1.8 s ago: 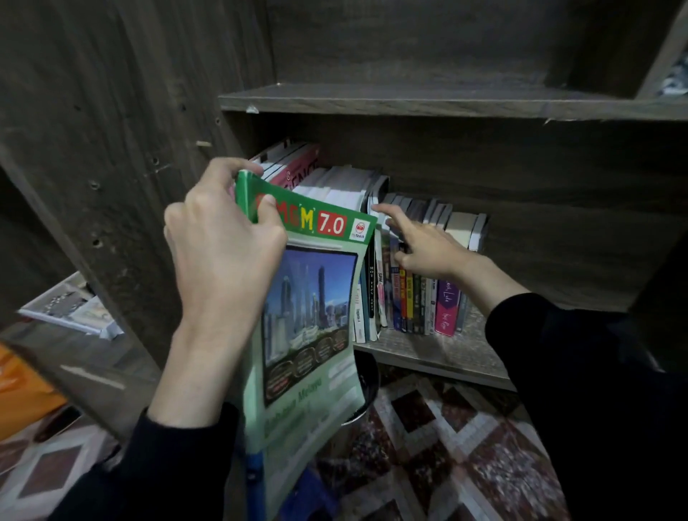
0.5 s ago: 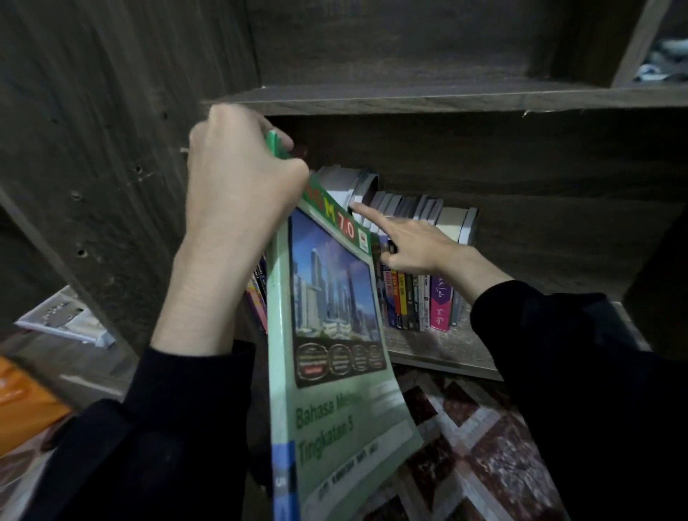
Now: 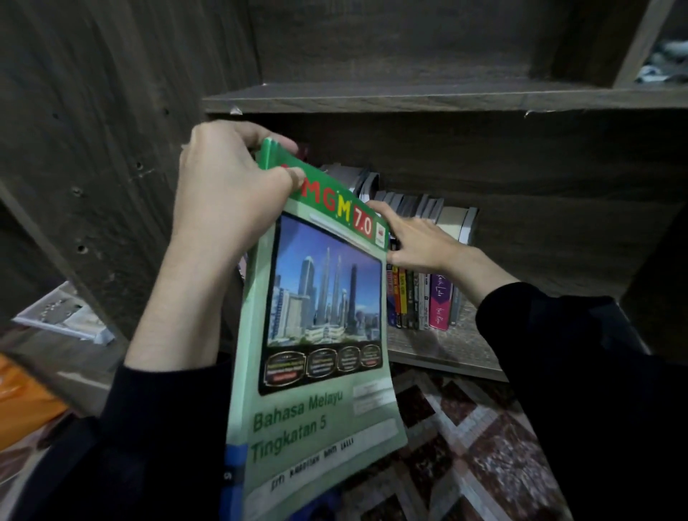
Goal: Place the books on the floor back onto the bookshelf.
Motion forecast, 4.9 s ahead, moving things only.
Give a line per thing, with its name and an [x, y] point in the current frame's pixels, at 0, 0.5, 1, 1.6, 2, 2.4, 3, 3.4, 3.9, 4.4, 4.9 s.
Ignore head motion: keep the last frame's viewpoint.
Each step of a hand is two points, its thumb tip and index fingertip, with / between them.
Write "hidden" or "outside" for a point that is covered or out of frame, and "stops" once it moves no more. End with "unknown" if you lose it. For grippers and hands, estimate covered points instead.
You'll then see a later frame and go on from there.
green Bahasa Melayu workbook: [320, 322] [297, 320] [330, 298] [352, 285] [357, 286] [353, 261] [355, 247] [356, 254] [357, 258] stops
left hand: [306, 167]/[304, 150] [239, 172]/[245, 146] [282, 117]/[284, 94] [348, 238]/[325, 217] [370, 304]/[340, 286] [367, 256]/[326, 236] [382, 280]/[345, 258] [390, 315]/[349, 289] [361, 296]/[352, 282] [365, 330]/[359, 318] [350, 303]/[340, 295]
right hand: [378, 250]/[364, 202] [400, 250]/[370, 204] [394, 251]/[368, 203] [395, 252]/[366, 204] [394, 256]/[366, 206] [391, 258]/[365, 204] [387, 258]/[360, 202] [384, 260]/[360, 200] [368, 268]/[372, 245] [369, 355]/[367, 339] [361, 341]/[365, 335]

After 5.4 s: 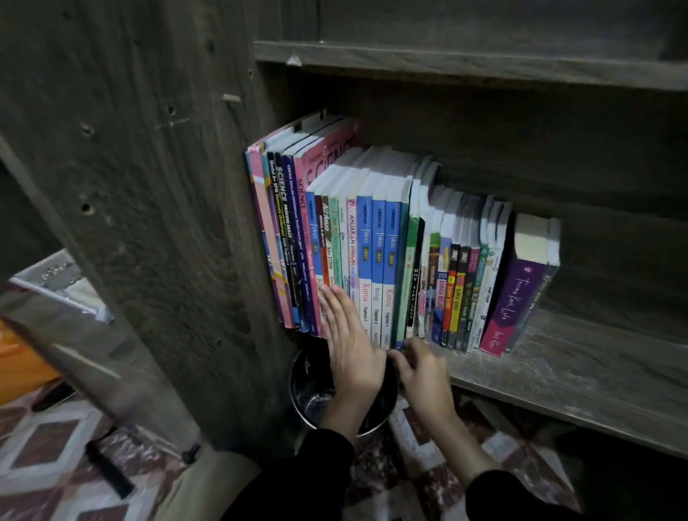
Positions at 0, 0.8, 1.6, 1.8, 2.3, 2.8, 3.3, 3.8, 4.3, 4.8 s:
green Bahasa Melayu workbook: [409, 263] [409, 257] [400, 263] [398, 261] [404, 260] [415, 269] [417, 246] [408, 251] [350, 363] [326, 424]
left hand: [363, 336]/[326, 286] [417, 316]/[404, 298] [412, 350]/[370, 320] [406, 349]/[377, 331] [373, 324]/[390, 297] [392, 316]/[398, 276] [429, 247]/[405, 211] [415, 267]/[388, 217] [318, 317]/[266, 258] [309, 314]/[268, 193]
right hand: [394, 348]/[399, 349] [397, 352]/[393, 330] [490, 356]/[540, 327] [470, 365]/[509, 320] [391, 290]/[422, 254] [403, 290]/[425, 263] [429, 255]/[442, 195] [431, 270]/[417, 195] [428, 245]/[414, 183] [400, 249]/[364, 179]

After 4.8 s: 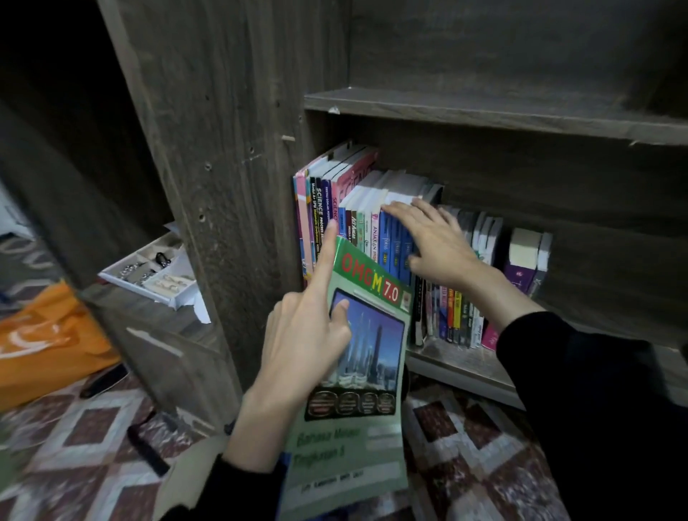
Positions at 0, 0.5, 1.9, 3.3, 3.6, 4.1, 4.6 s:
green Bahasa Melayu workbook: [360, 371] [329, 361] [316, 330] [329, 353] [340, 362] [320, 309] [334, 285]
left hand: [346, 297]/[325, 209] [319, 270]/[308, 172] [309, 250]/[326, 169] [309, 260]/[309, 234] [353, 286]/[365, 237] [322, 233]/[329, 175] [315, 203]/[323, 131]
right hand: [413, 254]/[385, 198] [424, 254]/[400, 205] [419, 253]/[398, 203] [411, 247]/[394, 198] [413, 247]/[394, 200] [415, 245]/[397, 201] [415, 246]/[402, 198]

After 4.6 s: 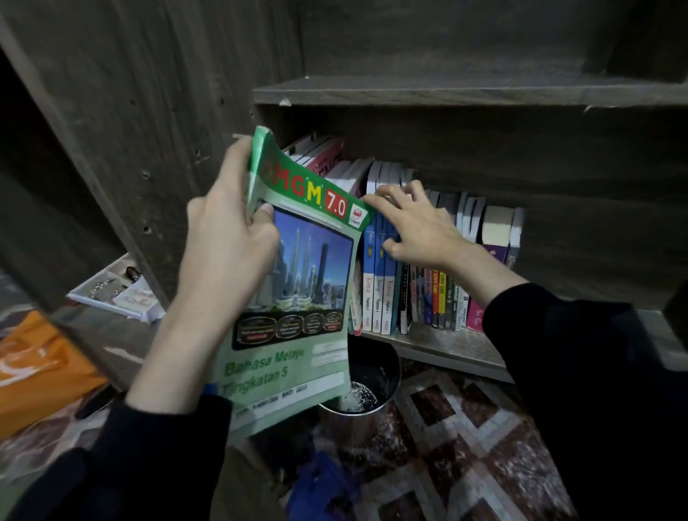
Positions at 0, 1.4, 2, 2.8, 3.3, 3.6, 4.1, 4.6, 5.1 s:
green Bahasa Melayu workbook: [296, 285] [310, 303] [315, 295] [347, 253] [351, 242] [351, 252] stops
bunch of small paperbacks: [454, 279] [454, 279] [454, 279] [454, 279] [454, 279] [454, 279] [455, 260] stops
left hand: [263, 203]/[261, 126] [263, 209]/[251, 96] [272, 205]/[261, 96] [363, 286]/[325, 262] [381, 267]/[329, 252] [395, 275]/[332, 261] [403, 278]/[336, 261] [373, 319]/[328, 281] [335, 316]/[288, 290]
right hand: [385, 235]/[366, 187] [370, 225]/[371, 189] [377, 228]/[380, 199] [361, 228]/[357, 193] [399, 244]/[415, 206] [518, 264]/[558, 261] [503, 256]/[467, 274] [504, 295]/[524, 293] [355, 329]/[401, 305]

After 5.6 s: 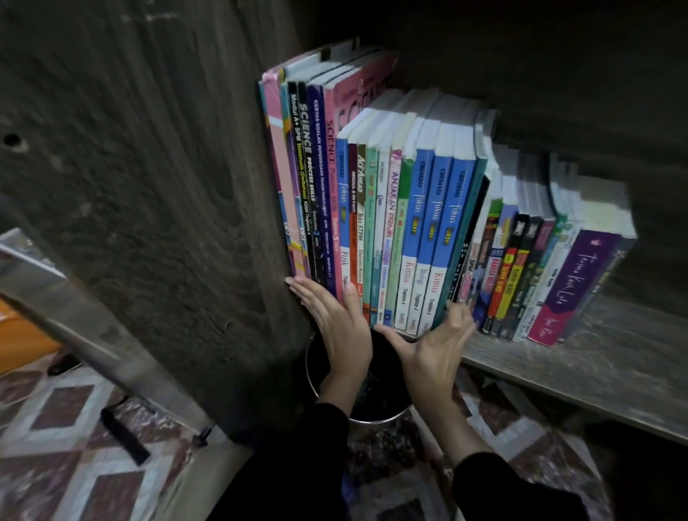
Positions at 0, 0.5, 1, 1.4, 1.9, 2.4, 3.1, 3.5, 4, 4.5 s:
bunch of small paperbacks: [537, 252] [537, 252] [537, 252] [537, 252] [537, 252] [537, 252] [536, 251] [533, 250] [570, 256] [534, 261]
left hand: [348, 283]/[294, 276] [367, 307]/[322, 286] [385, 420]/[382, 399] [321, 443]/[318, 418] [336, 434]/[322, 395] [399, 363]/[383, 308] [567, 255]/[562, 179] [580, 260]/[556, 176] [628, 227]/[584, 138] [511, 207]/[549, 237]
right hand: [377, 321]/[442, 296] [394, 332]/[447, 295] [416, 383]/[437, 331] [376, 447]/[376, 408] [356, 442]/[361, 395] [400, 363]/[445, 321] [553, 246]/[681, 166] [555, 249]/[674, 173] [607, 252]/outside [669, 214]/[654, 215]

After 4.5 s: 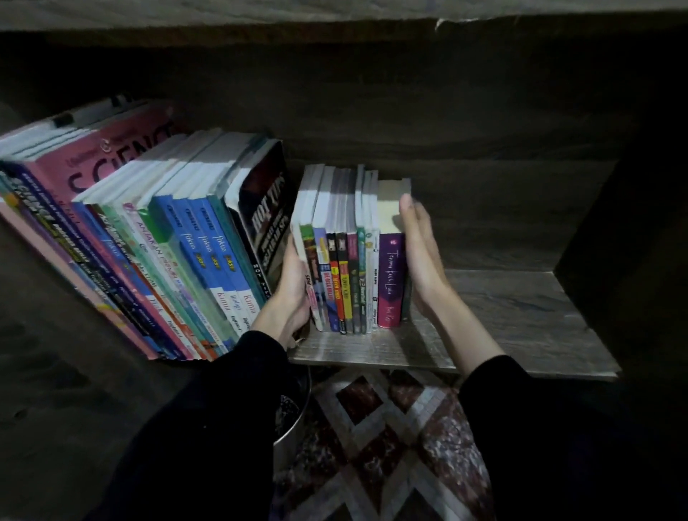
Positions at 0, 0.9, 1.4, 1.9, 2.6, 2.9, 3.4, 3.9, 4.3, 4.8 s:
bunch of small paperbacks: [353, 258] [559, 269] [568, 271] [556, 269] [568, 267] stops
bunch of blue, teal and black textbooks: [249, 231] [249, 231] [249, 231] [249, 231] [249, 231] [249, 231] [249, 231] [249, 231] [283, 238] [318, 238]
left hand: [298, 220]/[343, 237] [521, 234]/[562, 252] [540, 216]/[519, 215] [517, 226]/[518, 207] [485, 236]/[476, 188] [269, 227]/[176, 170] [267, 235]/[183, 183] [275, 240]/[208, 167] [281, 249]/[245, 188] [334, 238]/[270, 200]
right hand: [402, 203]/[414, 202] [676, 185]/[669, 166] [577, 200]/[577, 199] [547, 200]/[559, 179] [556, 219]/[561, 189] stops

